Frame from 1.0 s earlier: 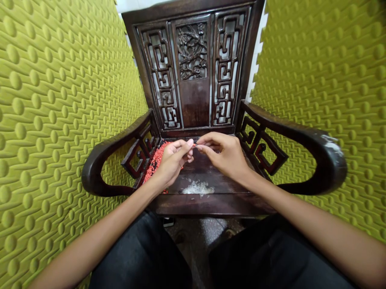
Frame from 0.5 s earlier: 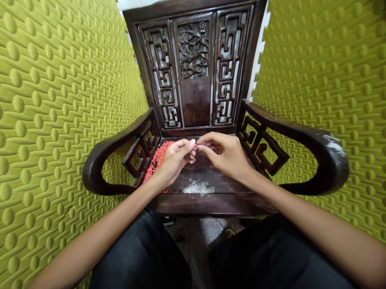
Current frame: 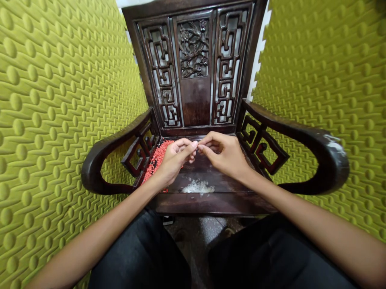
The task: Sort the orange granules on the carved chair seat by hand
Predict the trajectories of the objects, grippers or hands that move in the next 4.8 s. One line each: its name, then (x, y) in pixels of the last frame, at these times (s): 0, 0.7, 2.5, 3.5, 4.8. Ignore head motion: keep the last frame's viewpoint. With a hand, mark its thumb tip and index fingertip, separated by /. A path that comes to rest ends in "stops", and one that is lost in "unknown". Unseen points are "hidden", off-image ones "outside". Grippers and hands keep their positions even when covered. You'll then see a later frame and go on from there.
left hand: (200, 144)/(195, 151) (198, 144)/(198, 152) (170, 167)/(167, 166) (173, 174)/(169, 173) (181, 174)/(178, 174)
right hand: (200, 147)/(199, 150) (196, 148)/(202, 148) (225, 152)/(226, 156) (199, 183)/(197, 183) (200, 181)/(196, 184)

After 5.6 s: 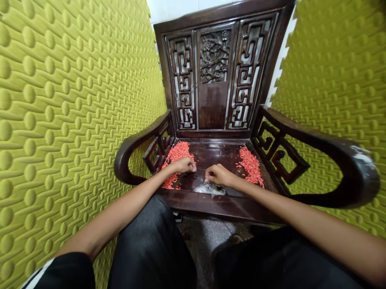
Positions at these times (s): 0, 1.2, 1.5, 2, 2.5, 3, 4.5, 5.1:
left hand: (198, 171)/(195, 171) (212, 160)/(210, 159) (211, 160)/(210, 162) (211, 159)/(210, 164) (209, 158)/(208, 162) (209, 157)/(207, 164) stops
right hand: (207, 180)/(208, 182) (215, 152)/(216, 153) (210, 157)/(214, 156) (210, 156)/(213, 159) (212, 158)/(210, 160) (214, 161)/(213, 164) (212, 159)/(209, 161) (213, 165)/(209, 166)

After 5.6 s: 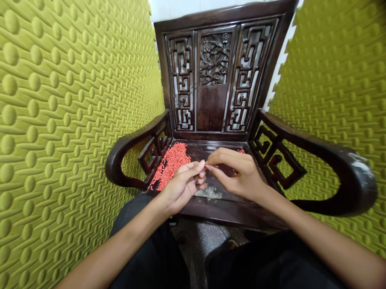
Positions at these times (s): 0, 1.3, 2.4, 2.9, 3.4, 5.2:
left hand: (208, 163)/(203, 171) (207, 163)/(204, 171) (185, 162)/(186, 165) (187, 164)/(187, 168) (187, 166)/(187, 171) (176, 162)/(177, 164)
right hand: (210, 168)/(208, 171) (206, 163)/(206, 164) (209, 195)/(190, 196) (215, 189)/(201, 191) (216, 185)/(202, 187) unknown

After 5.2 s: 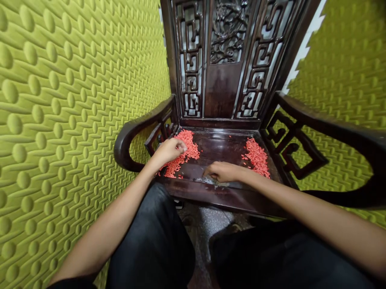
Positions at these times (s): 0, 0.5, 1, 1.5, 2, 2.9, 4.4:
left hand: (183, 148)/(184, 150) (184, 152)/(185, 150) (183, 149)/(187, 149) (183, 153)/(185, 151) (187, 156)/(186, 154) (187, 156)/(185, 153) (215, 144)/(211, 141)

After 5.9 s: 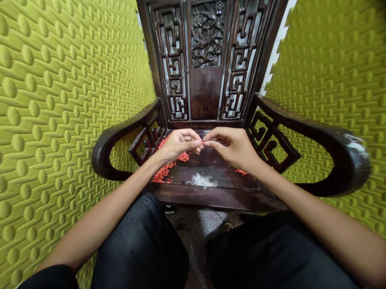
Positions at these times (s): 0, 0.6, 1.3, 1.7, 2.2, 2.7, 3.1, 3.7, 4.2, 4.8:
left hand: (204, 144)/(200, 143) (205, 144)/(200, 144) (207, 149)/(198, 147) (206, 147)/(197, 145) (208, 151)/(198, 148) (206, 147)/(196, 144) (206, 147)/(198, 146) (173, 163)/(174, 159) unknown
right hand: (204, 143)/(204, 144) (206, 143)/(206, 148) (200, 149)/(204, 149) (204, 147)/(205, 146) (204, 150)/(207, 149) (203, 146)/(205, 146) (201, 148)/(205, 147) (235, 153)/(232, 153) (213, 164)/(210, 163) (201, 181)/(198, 181)

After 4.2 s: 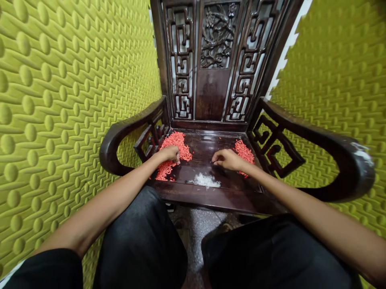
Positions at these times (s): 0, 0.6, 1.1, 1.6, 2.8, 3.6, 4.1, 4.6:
right hand: (216, 164)/(214, 163) (203, 181)/(200, 181) (206, 174)/(201, 177) (207, 172)/(202, 175) (219, 139)/(217, 138) (222, 132)/(221, 135) (219, 132)/(221, 136) (217, 136)/(218, 136)

